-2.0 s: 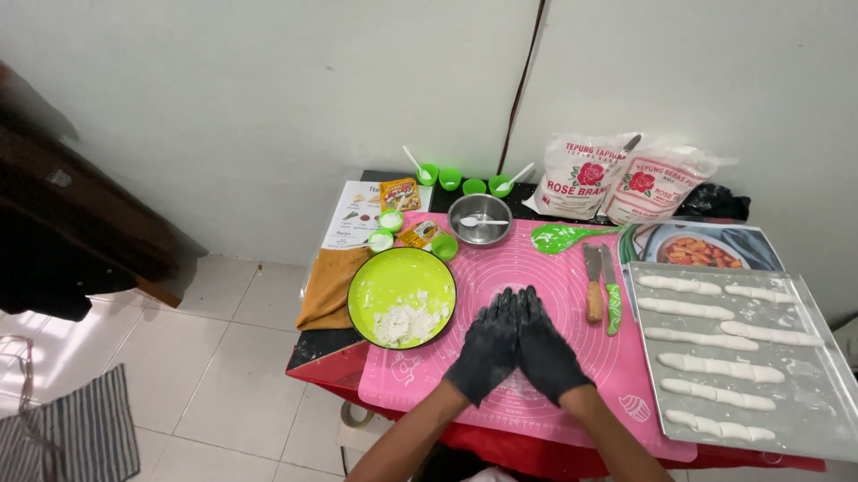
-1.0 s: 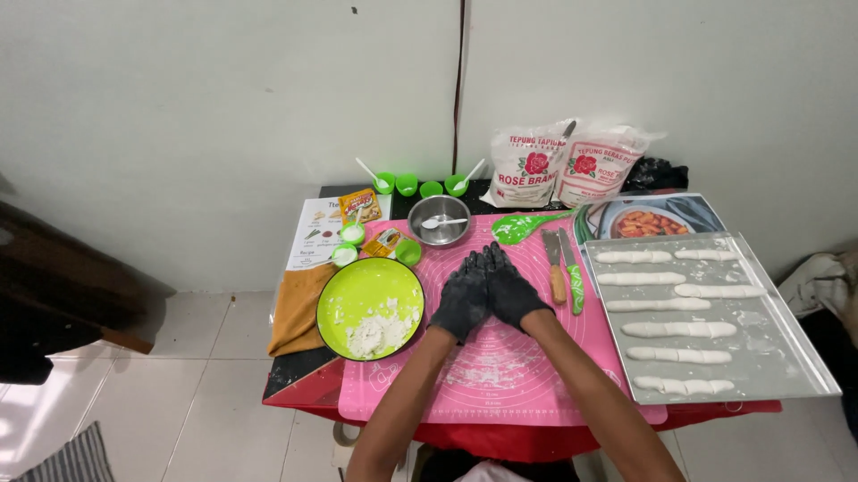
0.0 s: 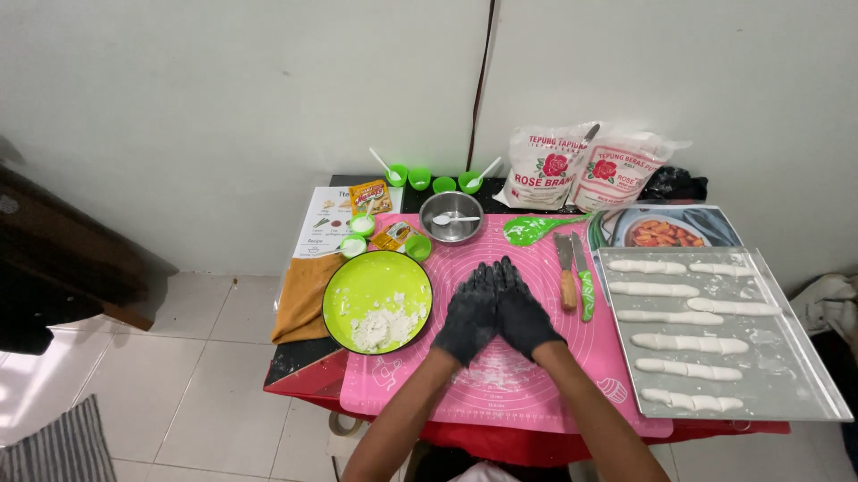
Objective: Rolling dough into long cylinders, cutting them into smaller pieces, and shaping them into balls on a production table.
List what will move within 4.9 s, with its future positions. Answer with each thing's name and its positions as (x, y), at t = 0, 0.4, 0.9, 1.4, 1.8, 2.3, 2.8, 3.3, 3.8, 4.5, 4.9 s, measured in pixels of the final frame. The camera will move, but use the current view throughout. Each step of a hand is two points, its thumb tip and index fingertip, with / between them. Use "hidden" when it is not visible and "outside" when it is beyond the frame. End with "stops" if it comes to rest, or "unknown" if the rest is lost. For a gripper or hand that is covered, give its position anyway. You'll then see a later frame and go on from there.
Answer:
left hand: (494, 316)/(493, 270) (490, 305)/(491, 264) (493, 309)/(492, 267) (482, 346)/(490, 307) (502, 349)/(504, 308) (493, 313)/(497, 273) (498, 361)/(500, 321) (499, 361)/(495, 316) (501, 311)/(495, 261) (496, 348)/(496, 294) (496, 321)/(495, 271)
right hand: (501, 314)/(497, 276) (497, 338)/(493, 300) (502, 348)/(498, 310) (505, 351)/(497, 309) (501, 344)/(497, 303) (499, 322)/(487, 288) (498, 352)/(496, 310) (495, 327)/(496, 290) (487, 295)/(493, 262) (499, 335)/(498, 304) (492, 306)/(493, 270)

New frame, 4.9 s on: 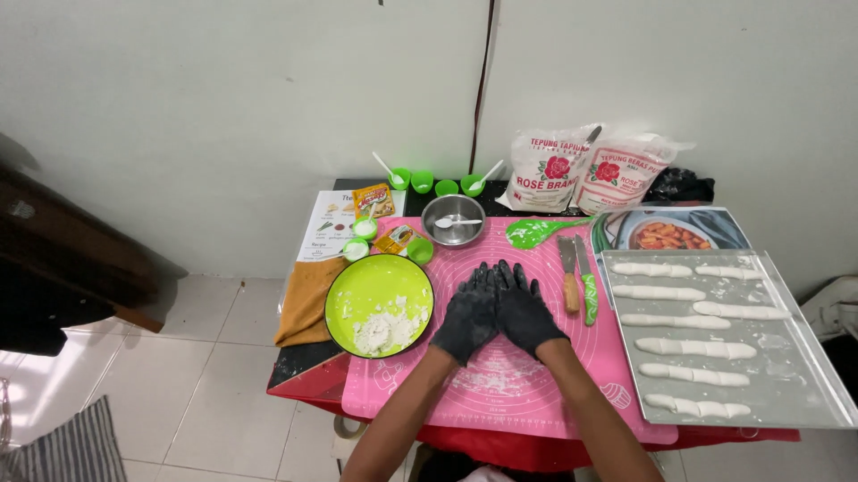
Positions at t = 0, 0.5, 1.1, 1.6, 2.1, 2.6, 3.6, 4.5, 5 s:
left hand: (497, 321)/(496, 272) (498, 325)/(496, 277) (503, 358)/(501, 305) (500, 349)/(502, 307) (510, 329)/(504, 287) (509, 330)/(505, 283) (496, 333)/(503, 293) (507, 311)/(503, 266) (507, 328)/(505, 283)
right hand: (493, 307)/(493, 271) (490, 312)/(497, 278) (496, 349)/(499, 305) (504, 344)/(499, 309) (508, 331)/(497, 297) (505, 327)/(501, 287) (512, 332)/(504, 295) (500, 308)/(499, 267) (506, 323)/(501, 289)

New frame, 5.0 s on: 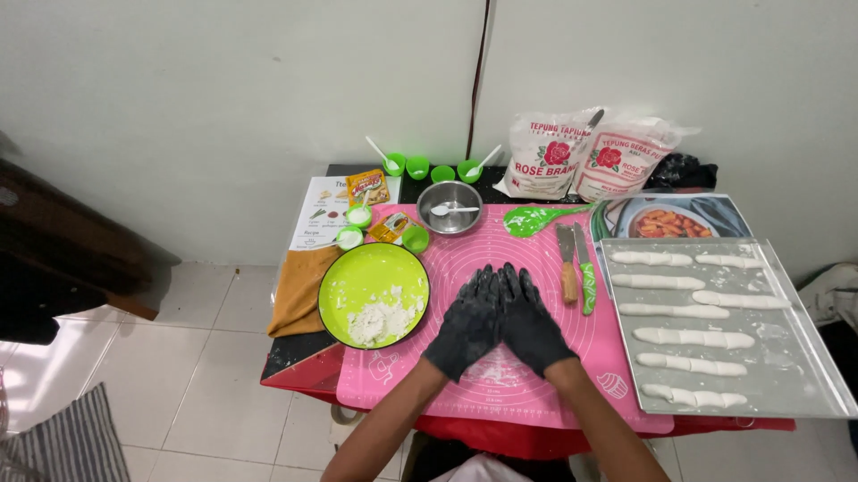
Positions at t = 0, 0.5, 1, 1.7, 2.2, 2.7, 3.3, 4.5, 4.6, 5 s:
left hand: (503, 324)/(502, 278) (504, 350)/(504, 307) (507, 316)/(503, 275) (499, 327)/(508, 293) (505, 356)/(502, 316) (506, 340)/(504, 296) (507, 316)/(502, 273) (506, 309)/(499, 266) stops
right hand: (502, 319)/(498, 284) (508, 349)/(504, 314) (501, 310)/(499, 278) (508, 321)/(499, 287) (511, 351)/(505, 311) (504, 336)/(502, 294) (502, 320)/(501, 279) (508, 326)/(502, 278) stops

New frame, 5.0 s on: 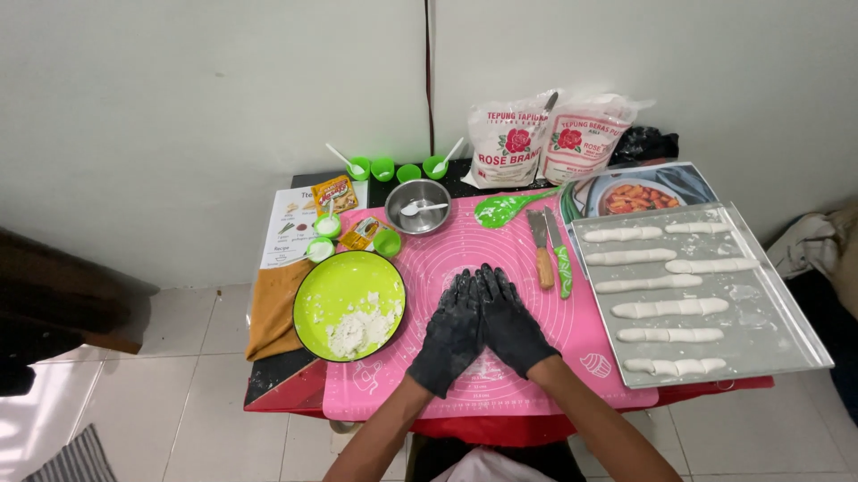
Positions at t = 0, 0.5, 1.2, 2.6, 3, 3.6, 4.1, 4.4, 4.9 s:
white dough log: hidden hidden (476, 287) (468, 300) hidden hidden hidden (470, 299) (483, 306)
left hand: (486, 300)/(475, 259) (484, 320)/(479, 278) (445, 284)/(448, 254) (487, 351)/(482, 304) (485, 310)/(476, 264) (483, 312)/(481, 268) (485, 297)/(479, 258) (476, 346)/(483, 303) (475, 322)/(472, 295)
right hand: (486, 323)/(477, 276) (485, 317)/(476, 277) (504, 280)/(498, 259) (490, 350)/(484, 309) (478, 305)/(471, 264) (482, 306)/(474, 269) (481, 298)/(478, 258) (505, 332)/(492, 303) (494, 318)/(489, 293)

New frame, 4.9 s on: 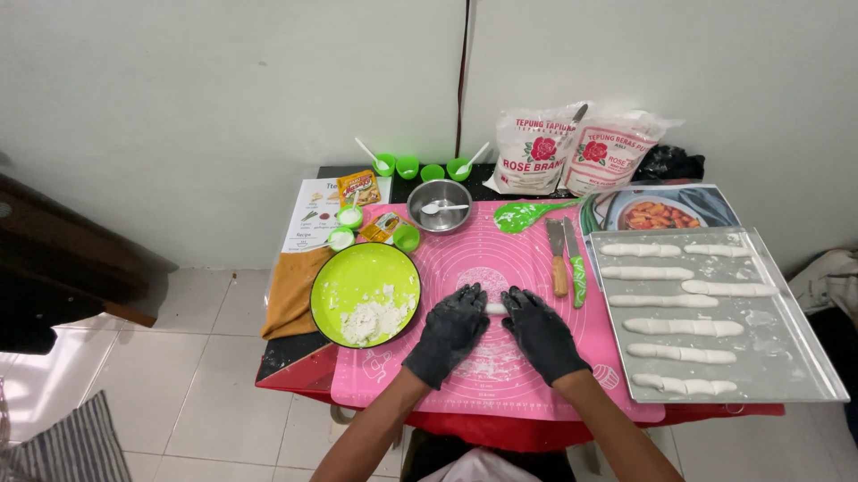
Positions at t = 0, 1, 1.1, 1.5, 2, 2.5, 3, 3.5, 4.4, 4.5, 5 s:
white dough log: (495, 308) (646, 314) (701, 331) (789, 374) (783, 375) (783, 376) (768, 376) (736, 366) stops
metal baking tray: (711, 312) (711, 312) (711, 312) (711, 312) (711, 312) (711, 312) (711, 312) (711, 312) (679, 309) stops
left hand: (486, 323)/(485, 296) (627, 322)/(627, 306) (677, 334)/(677, 321) (762, 377)/(771, 368) (761, 377)/(783, 371) (756, 380)/(755, 383) (774, 356)/(753, 360) (687, 314)/(682, 304) (595, 291)/(600, 279) (593, 286)/(596, 278) (632, 282)/(626, 276)
right hand: (504, 321)/(501, 296) (660, 322)/(653, 301) (720, 339)/(705, 317) (808, 379)/(789, 360) (797, 385)/(783, 361) (802, 384)/(787, 362) (773, 384)/(765, 362) (747, 375)/(747, 350) (801, 359)/(801, 341) (798, 358)/(800, 339) (778, 380)/(772, 352)

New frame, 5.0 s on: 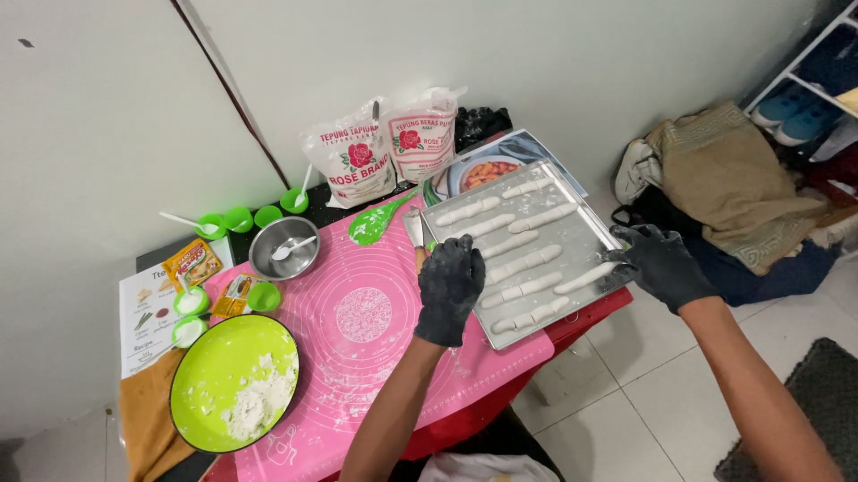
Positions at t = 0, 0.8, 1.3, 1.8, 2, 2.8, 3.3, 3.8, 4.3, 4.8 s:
wooden-handled metal scraper: (417, 242) (417, 242) (417, 242) (411, 240) (404, 242) (640, 250) (629, 249) (623, 248) (621, 251) (612, 254)
left hand: (475, 250)/(469, 246) (367, 219)/(343, 199) (385, 224)/(325, 207) (380, 235)/(377, 235) (368, 233)/(366, 229) (460, 257)/(459, 246) (459, 258)/(461, 243) stops
right hand: (619, 272)/(607, 252) (476, 290)/(477, 281) (423, 271)/(429, 262) (420, 270)/(407, 263) (410, 270)/(398, 262) (657, 233)/(659, 223) (641, 229)/(649, 218) (626, 224)/(634, 217) (633, 221)/(638, 214) (617, 226)/(629, 224)

